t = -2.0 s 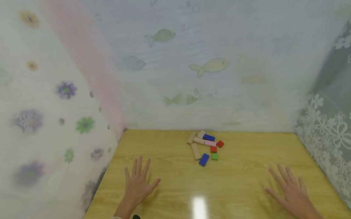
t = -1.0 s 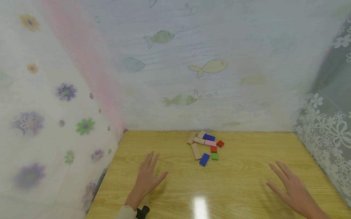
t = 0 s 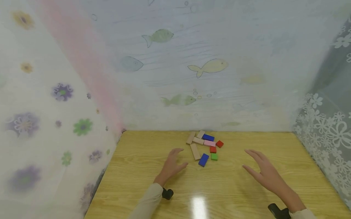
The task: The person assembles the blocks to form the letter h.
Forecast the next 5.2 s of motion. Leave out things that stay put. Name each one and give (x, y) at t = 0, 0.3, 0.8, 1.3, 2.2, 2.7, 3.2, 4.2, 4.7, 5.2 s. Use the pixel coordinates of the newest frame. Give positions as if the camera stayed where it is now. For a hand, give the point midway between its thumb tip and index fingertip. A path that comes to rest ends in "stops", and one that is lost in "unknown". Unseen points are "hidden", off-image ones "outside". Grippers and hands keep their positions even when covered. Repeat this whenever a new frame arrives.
long plain wooden block: (195, 151) (195, 151) (196, 153) (196, 153) (191, 187) (193, 201) (189, 204) (194, 204) (193, 202) (192, 201)
long plain wooden block: (191, 137) (191, 137) (191, 137) (191, 137) (191, 137) (191, 138) (189, 138) (193, 140) (195, 145) (192, 152)
left hand: (184, 156) (190, 154) (196, 153) (197, 155) (193, 187) (195, 204) (191, 205) (196, 205) (195, 203) (193, 203)
right hand: (242, 158) (234, 152) (223, 144) (210, 137) (193, 135) (187, 136) (186, 140) (190, 141) (191, 146) (188, 155)

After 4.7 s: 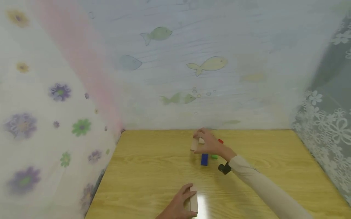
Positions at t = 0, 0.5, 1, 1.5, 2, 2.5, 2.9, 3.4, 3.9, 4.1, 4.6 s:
long plain wooden block: (195, 144) (192, 151) (190, 157) (190, 164) (190, 169) (189, 174) (188, 176) (188, 176) (189, 176) (189, 175) (189, 171)
left hand: (195, 202) (194, 202) (192, 201) (191, 200) (191, 200) (191, 200) (191, 200) (191, 200) (191, 200) (191, 199) (190, 190)
right hand: (191, 145) (188, 154) (187, 159) (187, 165) (187, 170) (186, 175) (185, 177) (185, 176) (186, 175) (186, 174) (195, 159)

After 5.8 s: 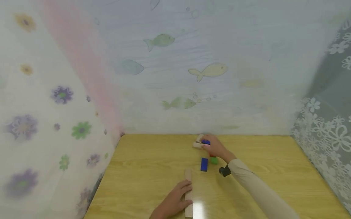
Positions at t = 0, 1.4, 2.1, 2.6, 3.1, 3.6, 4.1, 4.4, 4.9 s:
short plain wooden block: (197, 145) (195, 147) (196, 147) (195, 146) (193, 150) (191, 155) (189, 160) stops
right hand: (199, 144) (194, 148) (193, 146) (192, 146) (189, 150) (187, 154) (186, 160) stops

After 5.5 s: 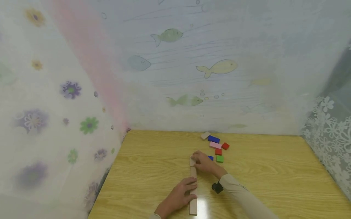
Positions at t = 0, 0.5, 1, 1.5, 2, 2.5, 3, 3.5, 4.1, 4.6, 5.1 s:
right hand: (191, 160) (192, 158) (197, 148) (198, 141) (202, 135) (202, 134) (201, 139) (202, 138) (203, 137) (201, 134) (198, 137)

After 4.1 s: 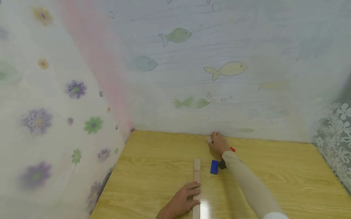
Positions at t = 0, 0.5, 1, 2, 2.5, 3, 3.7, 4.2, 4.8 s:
short plain wooden block: (210, 139) (208, 137) (205, 140) (200, 149) (198, 153) stops
right hand: (208, 141) (206, 138) (203, 140) (198, 149) (196, 153) (195, 154) (196, 153) (199, 150) (204, 155)

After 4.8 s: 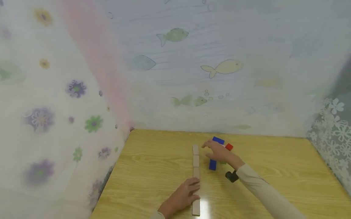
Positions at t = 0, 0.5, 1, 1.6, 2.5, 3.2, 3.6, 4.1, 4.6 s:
blue rectangular block: (213, 164) (213, 164) (213, 163) (215, 163) (224, 173) (228, 186) (228, 193) (228, 202) (228, 206)
right hand: (203, 151) (209, 160) (209, 164) (212, 164) (221, 175) (225, 188) (225, 195) (225, 204) (224, 209)

